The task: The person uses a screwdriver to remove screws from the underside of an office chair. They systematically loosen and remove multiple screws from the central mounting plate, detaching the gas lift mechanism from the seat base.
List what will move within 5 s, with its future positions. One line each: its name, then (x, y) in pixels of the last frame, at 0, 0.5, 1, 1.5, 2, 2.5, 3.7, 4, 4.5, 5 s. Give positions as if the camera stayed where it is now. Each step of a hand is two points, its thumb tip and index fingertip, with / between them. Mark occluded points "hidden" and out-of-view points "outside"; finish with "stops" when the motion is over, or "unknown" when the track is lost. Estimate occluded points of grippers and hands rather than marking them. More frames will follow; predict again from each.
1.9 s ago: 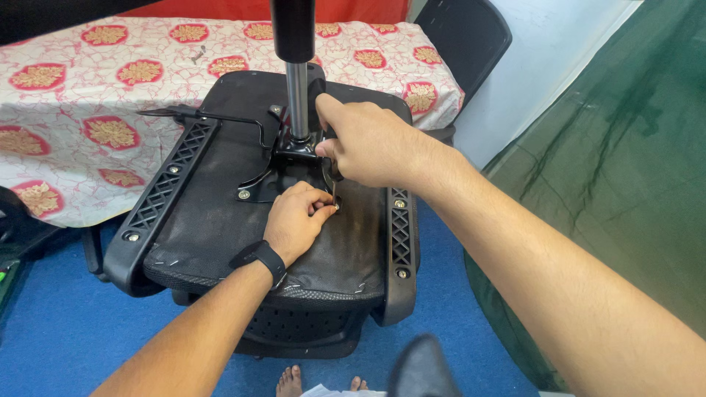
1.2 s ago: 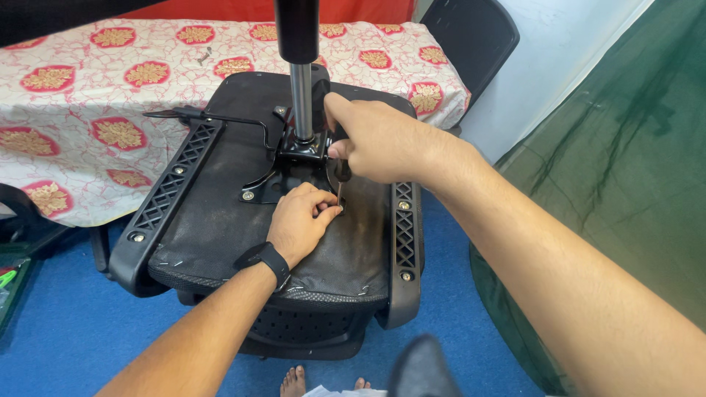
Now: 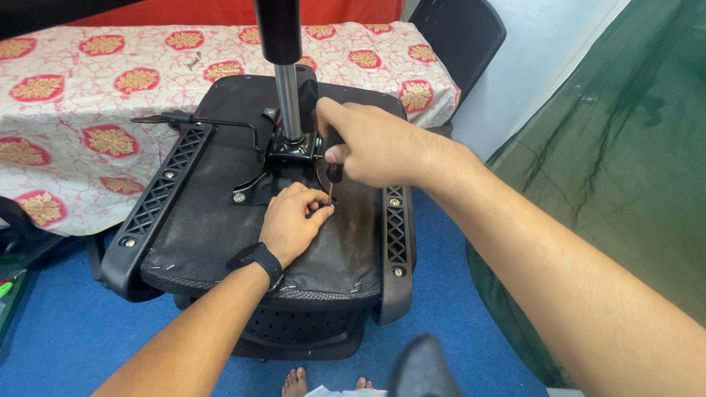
right hand: (332, 157)/(330, 136) (326, 146)/(346, 122) (319, 145)/(339, 122) (330, 145)/(350, 123) (330, 147)/(346, 126) (328, 149)/(337, 126) (338, 166)/(315, 144) (325, 144)/(354, 124) (328, 142)/(357, 118) (329, 153)/(353, 116)

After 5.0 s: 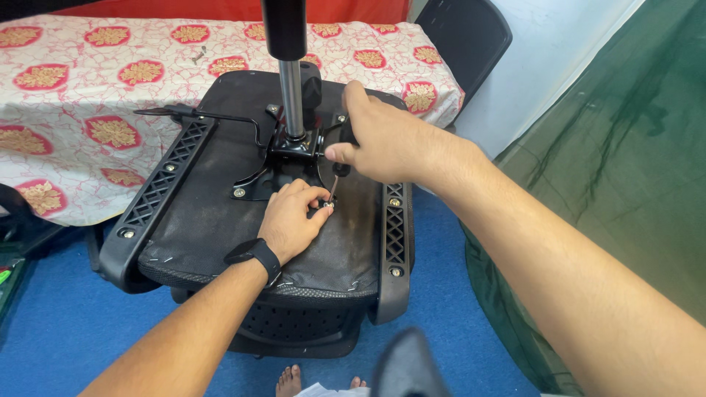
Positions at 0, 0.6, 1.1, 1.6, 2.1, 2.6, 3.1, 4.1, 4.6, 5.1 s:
right hand: (333, 152)/(357, 116) (341, 138)/(370, 116) (340, 139)/(372, 117) (337, 144)/(367, 116) (333, 144)/(364, 110) (343, 136)/(380, 108) (334, 138)/(364, 111) (341, 146)/(363, 125) (323, 146)/(354, 124) (313, 144)/(323, 118)

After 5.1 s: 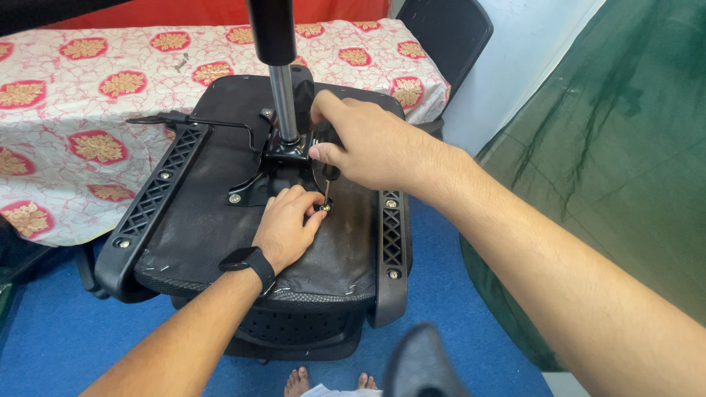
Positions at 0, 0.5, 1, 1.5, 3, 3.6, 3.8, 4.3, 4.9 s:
black-handled screwdriver: (331, 171) (326, 167) (320, 173) (318, 171) (319, 189) (322, 188) (323, 181) (323, 177) (327, 181)
left hand: (324, 215)/(323, 205) (326, 220)/(323, 210) (328, 222)/(320, 215) stops
right hand: (311, 150)/(319, 123) (339, 162)/(314, 144) (318, 173)/(310, 153) (315, 167)/(303, 147) (311, 166)/(323, 146) (312, 175)/(306, 120) (322, 161)/(320, 148) (327, 178)/(295, 150) (313, 156)/(336, 145)

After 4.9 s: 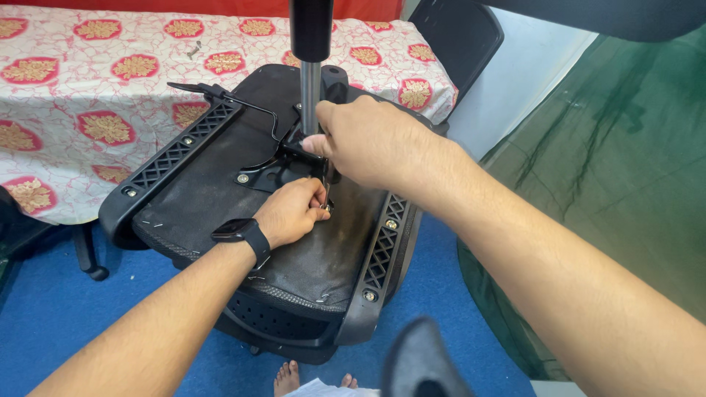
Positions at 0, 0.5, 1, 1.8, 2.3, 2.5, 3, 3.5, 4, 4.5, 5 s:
black-handled screwdriver: (331, 174) (334, 173) (332, 181) (332, 178) (335, 177) (334, 171) (332, 172) (338, 148) (365, 160) stops
silver screw with washer: (327, 207) (325, 208) (322, 208) (319, 206) (322, 206) (322, 206) (319, 205) (302, 189) (315, 205) (330, 222) (330, 222)
left hand: (327, 215)/(316, 206) (328, 216)/(321, 206) (329, 215)/(320, 206) (329, 216)/(321, 205) (330, 216)/(321, 206) (330, 216)/(321, 208) (329, 213)/(319, 205) (322, 204)/(317, 197) (309, 220)/(304, 207) (290, 189)/(280, 190) (229, 182)/(185, 169)
right hand: (319, 148)/(342, 139) (334, 170)/(325, 144) (334, 170)/(312, 120) (326, 160)/(319, 112) (329, 157)/(355, 120) (333, 173)/(321, 155) (329, 155)/(332, 139) (359, 137)/(347, 119) (386, 147)/(382, 135) stops

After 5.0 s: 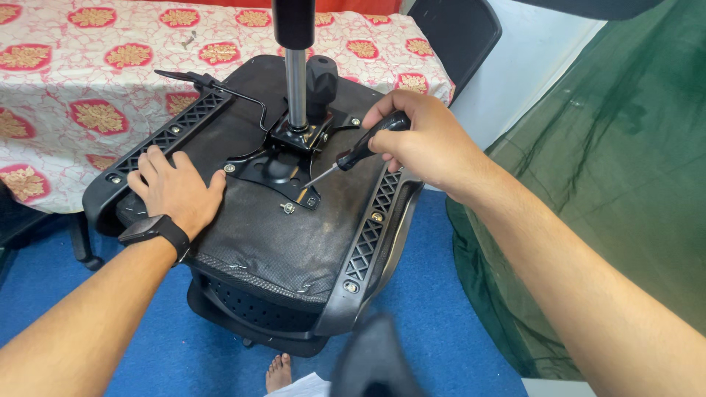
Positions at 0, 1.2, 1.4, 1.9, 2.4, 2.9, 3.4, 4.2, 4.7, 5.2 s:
black-handled screwdriver: (353, 156) (352, 145) (353, 147) (354, 151) (345, 150) (324, 160) (287, 165) (261, 158) (249, 159) (267, 150)
black office chair with gas lift: (272, 173) (283, 174) (288, 174) (293, 177) (293, 176) (292, 182) (273, 183) (256, 174) stops
silver screw with washer: (229, 168) (229, 168) (229, 168) (229, 168) (229, 168) (229, 168) (269, 193) (279, 199) stops
left hand: (223, 173)/(179, 159) (210, 184)/(168, 166) (216, 187)/(170, 168) (230, 197)/(173, 176) (244, 207)/(183, 191) (257, 218)/(218, 227) (264, 195)/(254, 191) (275, 204)/(270, 194) (275, 200)/(269, 193) (278, 198)/(265, 192)
right hand: (373, 144)/(368, 129) (366, 137)/(367, 118) (368, 139)/(368, 121) (372, 143)/(372, 123) (353, 133)/(364, 112) (328, 139)/(340, 115) (289, 144)/(300, 119) (249, 137)/(272, 112) (234, 142)/(228, 84) (275, 142)/(271, 117)

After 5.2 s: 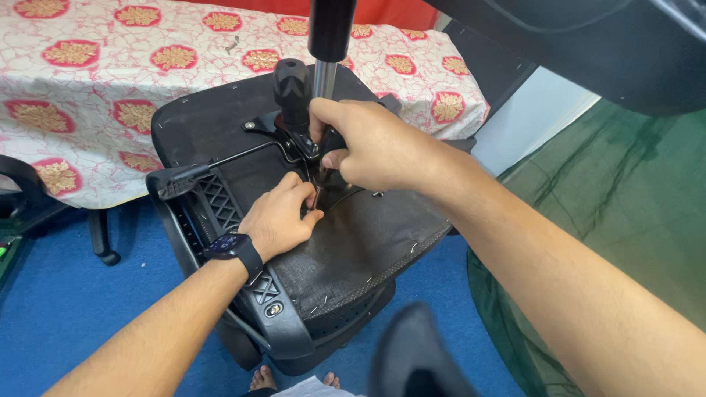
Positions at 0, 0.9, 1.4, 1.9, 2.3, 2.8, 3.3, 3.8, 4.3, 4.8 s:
silver screw with washer: (314, 210) (328, 222) (310, 223) (292, 221) (282, 219) (285, 215) (281, 212) (286, 213) (279, 217) (290, 218)
right hand: (332, 167)/(330, 142) (319, 153)/(346, 136) (323, 163)/(333, 143) (333, 182)/(325, 146) (323, 179)/(312, 127) (327, 152)/(353, 143) (315, 173)/(311, 125) (316, 148)/(345, 144) (308, 181)/(286, 145) (325, 154)/(359, 146)

